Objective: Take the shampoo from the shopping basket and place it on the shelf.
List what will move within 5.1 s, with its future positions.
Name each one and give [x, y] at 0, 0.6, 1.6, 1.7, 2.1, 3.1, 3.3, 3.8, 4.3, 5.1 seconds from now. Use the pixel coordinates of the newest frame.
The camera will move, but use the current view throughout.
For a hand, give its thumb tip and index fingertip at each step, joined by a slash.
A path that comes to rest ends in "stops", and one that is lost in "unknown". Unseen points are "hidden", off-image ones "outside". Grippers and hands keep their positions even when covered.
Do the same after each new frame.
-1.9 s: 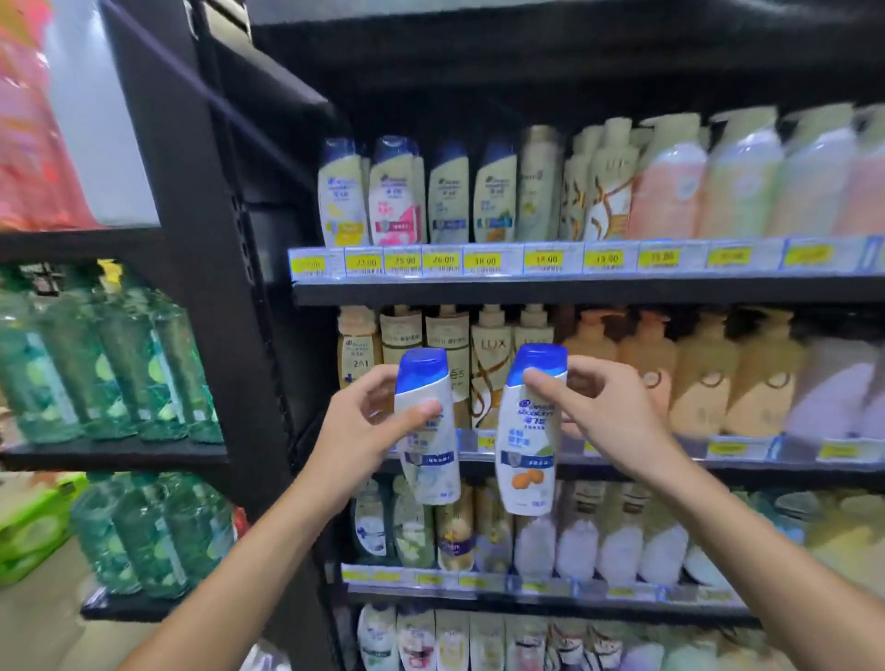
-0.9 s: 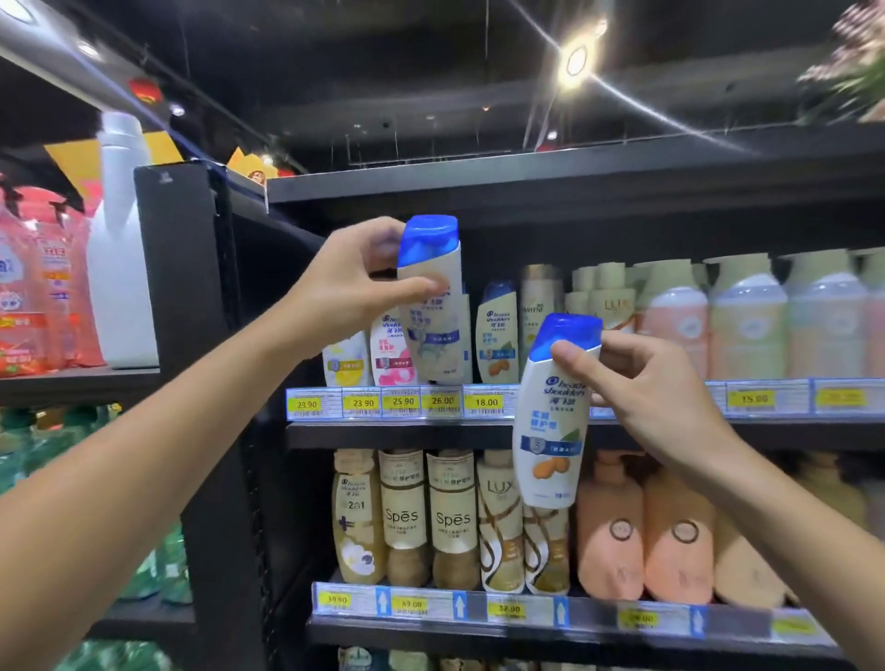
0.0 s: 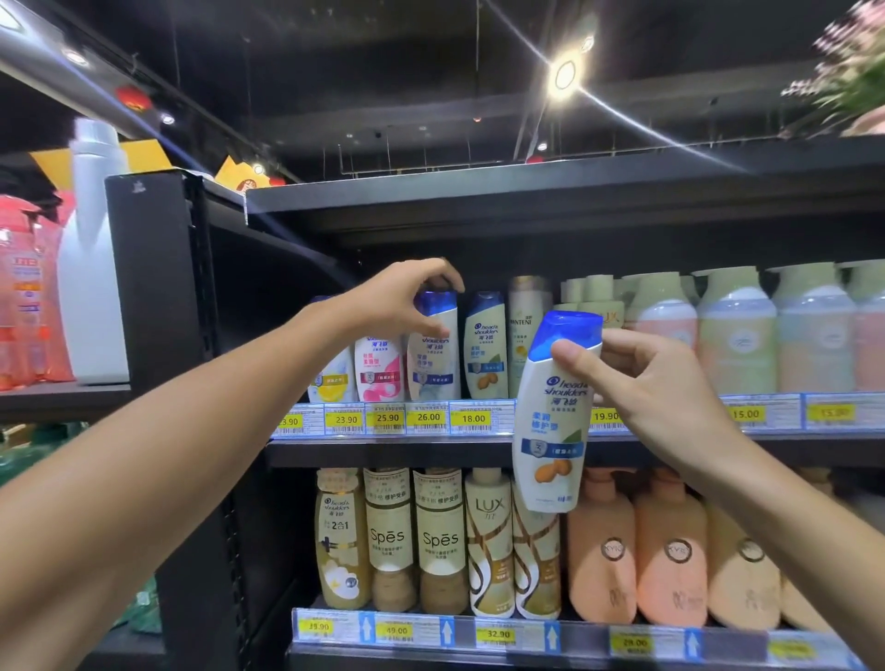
white almond shampoo bottle with blue cap: [556, 411] [526, 431] [486, 324] [477, 336] [476, 349] [476, 348] [474, 345] [478, 362] hidden hidden
left hand: [448, 330]/[459, 289] [444, 355]/[438, 309] [385, 396]/[384, 382] [383, 408]/[382, 398] [377, 409]/[377, 405] [378, 408]/[375, 408] [377, 406]/[376, 404] [382, 485]/[386, 440] outside outside
right hand: [561, 349]/[564, 378] [534, 377]/[523, 377] [491, 283]/[488, 286] [472, 293]/[481, 312] [475, 314]/[502, 338] [480, 363]/[498, 367] [482, 364]/[507, 372] [528, 543]/[516, 495] outside outside

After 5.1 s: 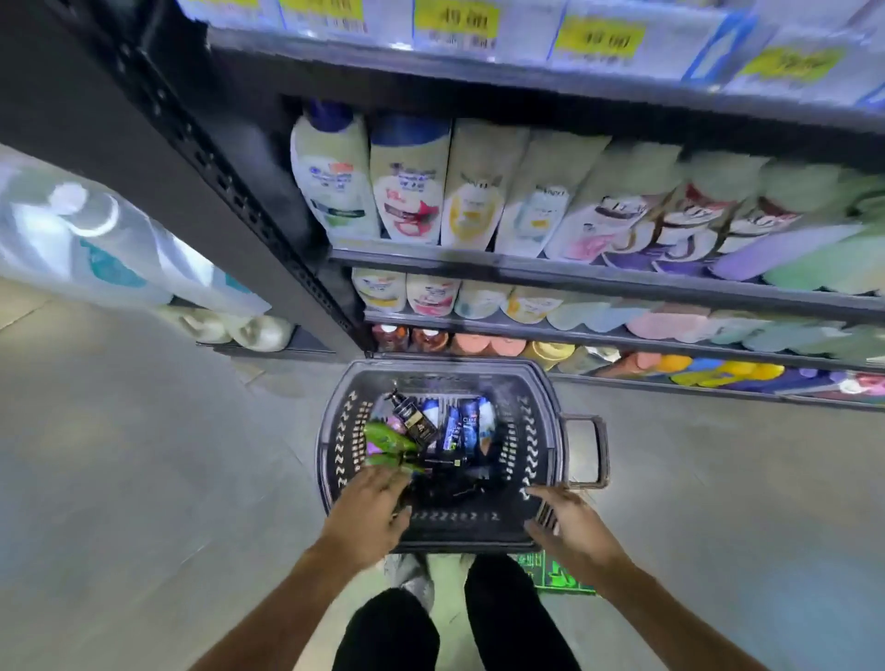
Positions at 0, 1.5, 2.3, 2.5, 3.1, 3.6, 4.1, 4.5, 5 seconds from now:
white shampoo bottle with blue cap and blue label: [430, 414] [429, 417] [423, 425] [424, 427] [392, 435] [351, 469] [353, 437] hidden hidden
white almond shampoo bottle with blue cap: [485, 421] [477, 416] [472, 417] [470, 425] [458, 424] [485, 451] [727, 605] hidden hidden
left hand: [405, 513]/[400, 493] [437, 419]/[417, 412] [431, 426]/[420, 418] [433, 431]/[422, 417] [411, 422]/[396, 399] [354, 434]/[359, 419] [325, 480]/[302, 323] unknown
right hand: [526, 524]/[526, 491] [477, 429]/[480, 414] [474, 430]/[485, 418] [471, 432]/[477, 420] [461, 434]/[460, 415] [492, 425]/[480, 406] [665, 456]/[615, 373] unknown

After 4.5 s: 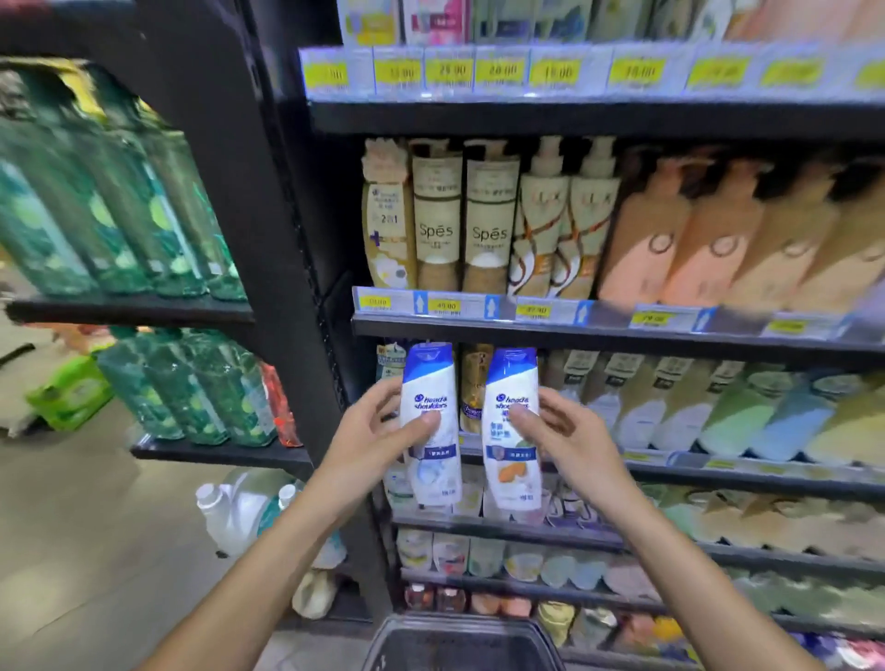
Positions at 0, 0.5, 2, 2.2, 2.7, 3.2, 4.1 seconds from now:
white shampoo bottle with blue cap and blue label: [431, 425] [473, 195] outside outside outside outside outside
white almond shampoo bottle with blue cap: [512, 429] [593, 234] [701, 18] [705, 17] [700, 35] outside outside
left hand: [436, 416]/[427, 388] [484, 172]/[473, 120] outside outside [509, 5]/outside [435, 29]/outside [414, 64]/[415, 44]
right hand: [514, 414]/[507, 397] [612, 200]/[595, 183] outside outside outside outside outside

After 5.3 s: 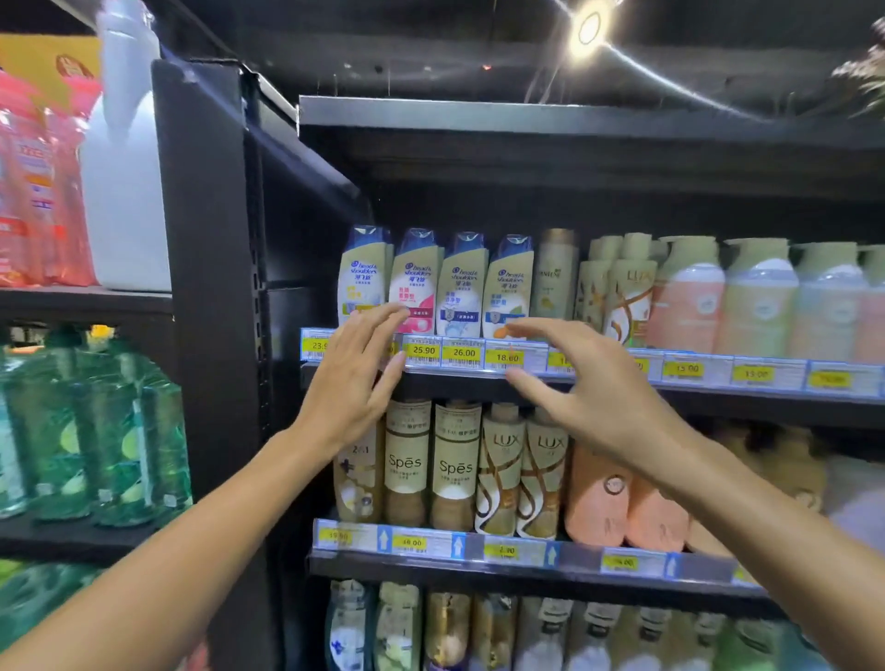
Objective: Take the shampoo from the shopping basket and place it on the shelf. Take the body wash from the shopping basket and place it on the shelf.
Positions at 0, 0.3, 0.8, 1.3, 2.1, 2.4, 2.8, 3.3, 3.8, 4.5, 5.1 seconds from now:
left hand: [401, 354]/[405, 316] [363, 560]/[371, 503] outside outside outside outside outside outside outside outside outside
right hand: [508, 373]/[509, 327] [479, 626]/[471, 563] outside outside outside outside outside outside outside outside outside

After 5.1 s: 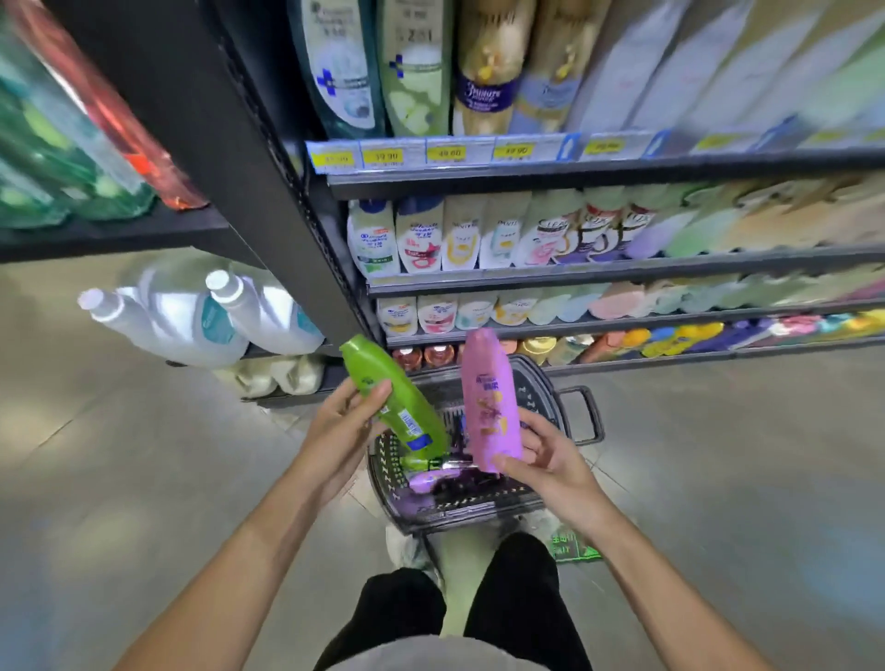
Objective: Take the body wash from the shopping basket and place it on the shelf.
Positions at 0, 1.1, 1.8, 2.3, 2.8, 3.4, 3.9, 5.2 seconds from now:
green shampoo bottle: [396, 398] outside outside hidden hidden hidden hidden hidden
pink shampoo bottle: [489, 401] outside outside hidden hidden hidden hidden hidden
left hand: [388, 393]/[396, 382] outside outside unknown
right hand: [499, 469]/[500, 420] outside outside unknown

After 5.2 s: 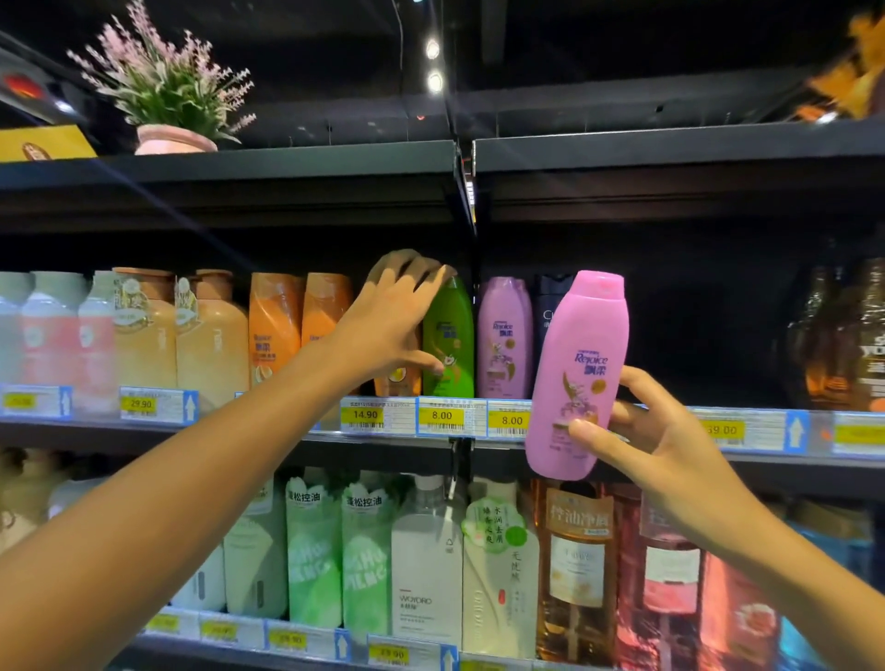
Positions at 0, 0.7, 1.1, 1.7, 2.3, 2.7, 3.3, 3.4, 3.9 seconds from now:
pink shampoo bottle: [578, 376] [530, 315] [507, 339] [505, 340] [498, 352] [498, 352] hidden hidden hidden
left hand: [446, 364]/[442, 261] [399, 402]/[399, 385] [397, 407]/[397, 391] [396, 408]/[395, 390] [354, 416]/[362, 376] outside unknown
right hand: [578, 437]/[576, 378] [527, 361]/[534, 320] [510, 382]/[516, 358] [506, 383]/[519, 379] [505, 363]/[521, 319] outside/[211, 663] unknown

